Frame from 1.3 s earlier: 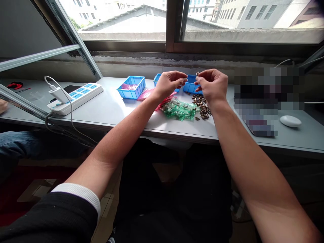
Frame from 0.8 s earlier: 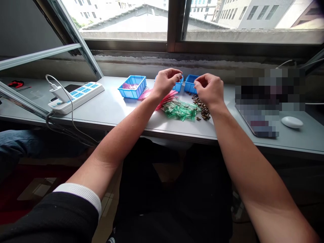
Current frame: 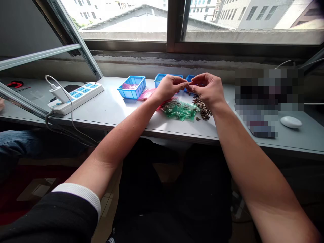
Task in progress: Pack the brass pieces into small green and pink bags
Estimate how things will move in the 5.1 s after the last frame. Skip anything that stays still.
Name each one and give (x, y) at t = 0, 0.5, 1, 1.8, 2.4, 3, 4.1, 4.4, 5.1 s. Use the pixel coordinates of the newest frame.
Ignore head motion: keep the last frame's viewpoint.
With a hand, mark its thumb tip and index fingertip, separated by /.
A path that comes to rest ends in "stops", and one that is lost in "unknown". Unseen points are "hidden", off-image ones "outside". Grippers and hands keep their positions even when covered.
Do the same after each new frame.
small green plastic bag: hidden hidden hidden hidden hidden hidden hidden (181, 104) (188, 82)
small brass piece: (189, 83) (188, 82) (187, 84) (190, 83) (190, 83) (189, 82) (180, 73) (180, 73) hidden
left hand: (189, 86)/(189, 86) (188, 85)/(188, 81) (187, 88)/(188, 85) (185, 88)/(190, 85) (196, 84)/(191, 87) (183, 89)/(191, 84) (181, 74)/(183, 70) (182, 73)/(183, 71) (189, 83)/(188, 77)
right hand: (183, 87)/(190, 83) (183, 88)/(187, 85) (182, 87)/(187, 87) (184, 88)/(189, 85) (185, 85)/(188, 84) (186, 84)/(189, 84) (176, 98)/(182, 97) (177, 104)/(178, 98) (186, 82)/(191, 80)

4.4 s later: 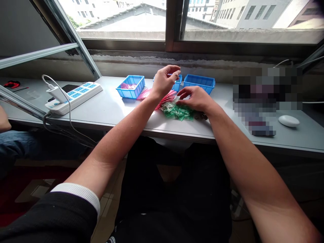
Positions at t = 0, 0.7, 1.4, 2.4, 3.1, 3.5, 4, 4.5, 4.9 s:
small green plastic bag: (179, 103) (187, 81) (188, 82) (190, 76) (190, 79) (190, 76) (189, 76) stops
left hand: (180, 73)/(181, 70) (187, 83)/(186, 77) (181, 81)/(187, 80) (183, 81)/(185, 79) (186, 82)/(186, 75) (189, 81)/(186, 77) (184, 80)/(184, 74) stops
right hand: (176, 104)/(177, 98) (185, 81)/(189, 79) (188, 78)/(192, 77) (192, 81)/(192, 80) (186, 76)/(194, 76) (185, 75)/(194, 75) (186, 75)/(193, 77) (187, 78)/(195, 74) (185, 79)/(193, 75)

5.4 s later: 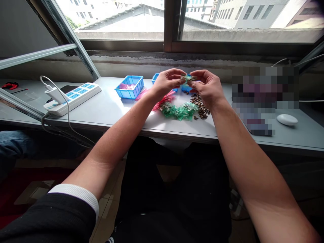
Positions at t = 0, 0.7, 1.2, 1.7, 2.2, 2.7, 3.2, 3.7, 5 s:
small green plastic bag: (188, 80) (180, 73) (172, 80) (169, 79) (169, 79) (169, 79) (169, 79) hidden hidden
pink zip bag: hidden hidden hidden hidden hidden (159, 93) (155, 94) (180, 81) (185, 75)
left hand: (188, 81)/(184, 77) (172, 76)/(176, 71) (171, 85)/(172, 83) (164, 90)/(166, 88) (163, 89)/(164, 86) (163, 85)/(169, 81) (157, 94)/(158, 86) (181, 77)/(184, 74) (176, 78)/(180, 74)
right hand: (184, 80)/(190, 77) (194, 80)/(192, 77) (196, 82)/(192, 80) (195, 82)/(192, 80) (193, 82)/(191, 81) (192, 83)/(190, 81) (190, 82)/(189, 82) (186, 77)/(188, 78) (194, 73)/(199, 73)

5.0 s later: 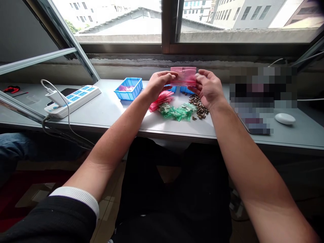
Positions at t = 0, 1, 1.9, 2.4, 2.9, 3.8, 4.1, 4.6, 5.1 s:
pink zip bag: (183, 76) (185, 78) (186, 83) (186, 84) (187, 81) (186, 78) (188, 78) (179, 71) (128, 79)
left hand: (174, 80)/(178, 76) (177, 82)/(177, 72) (176, 69)/(178, 80) (183, 79)/(179, 74) (179, 82)/(178, 78) (179, 82)/(177, 72) (179, 81)/(178, 78) (174, 66)/(175, 72) (139, 72)/(134, 74)
right hand: (192, 74)/(196, 74) (190, 80)/(197, 75) (197, 75)/(197, 77) (184, 80)/(189, 78) (185, 82)/(192, 80) (189, 80)/(194, 72) (186, 84)/(190, 80) (189, 84)/(187, 79) (189, 85)/(186, 82)

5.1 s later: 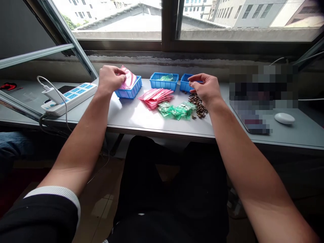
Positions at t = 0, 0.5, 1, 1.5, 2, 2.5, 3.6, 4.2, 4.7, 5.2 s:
pink zip bag: (127, 77) (126, 81) (125, 83) stops
small brass piece: hidden hidden hidden hidden (188, 89) (186, 82) (186, 81) (190, 78) (188, 78) (192, 79)
left hand: (138, 69)/(133, 71) (129, 80)/(126, 80) (147, 73)/(142, 76) (181, 92)/(187, 92) (182, 91)/(189, 90) (183, 84)/(189, 83) (183, 85)/(188, 73) (198, 78)/(190, 80) (185, 83)/(188, 79) (193, 77)/(189, 80)
right hand: (189, 83)/(186, 80) (191, 83)/(188, 79) (188, 95)/(190, 89) (192, 95)/(187, 93) (188, 92)/(186, 91) (185, 88)/(186, 83) (180, 85)/(187, 82) (183, 80)/(189, 80) (183, 76)/(187, 80) (184, 80)/(188, 80)

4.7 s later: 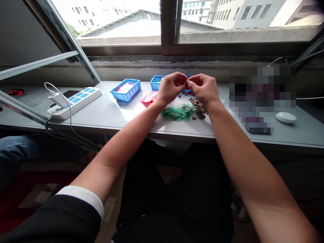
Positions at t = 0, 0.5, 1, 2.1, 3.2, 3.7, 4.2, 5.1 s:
small brass piece: (187, 80) (191, 81) (187, 81) (187, 78) (187, 81) (186, 83) (188, 81) (192, 75)
left hand: (185, 85)/(188, 81) (192, 80)/(188, 82) (185, 87)/(187, 79) (187, 83)/(186, 77) (190, 82)/(188, 82) (185, 88)/(188, 81) (190, 84)/(188, 79) (187, 83)/(187, 76)
right hand: (182, 79)/(187, 82) (183, 82)/(187, 82) (183, 80)/(187, 82) (185, 80)/(186, 84) (182, 86)/(187, 83) (183, 86)/(187, 85) (184, 87)/(186, 85) (190, 79)/(193, 79)

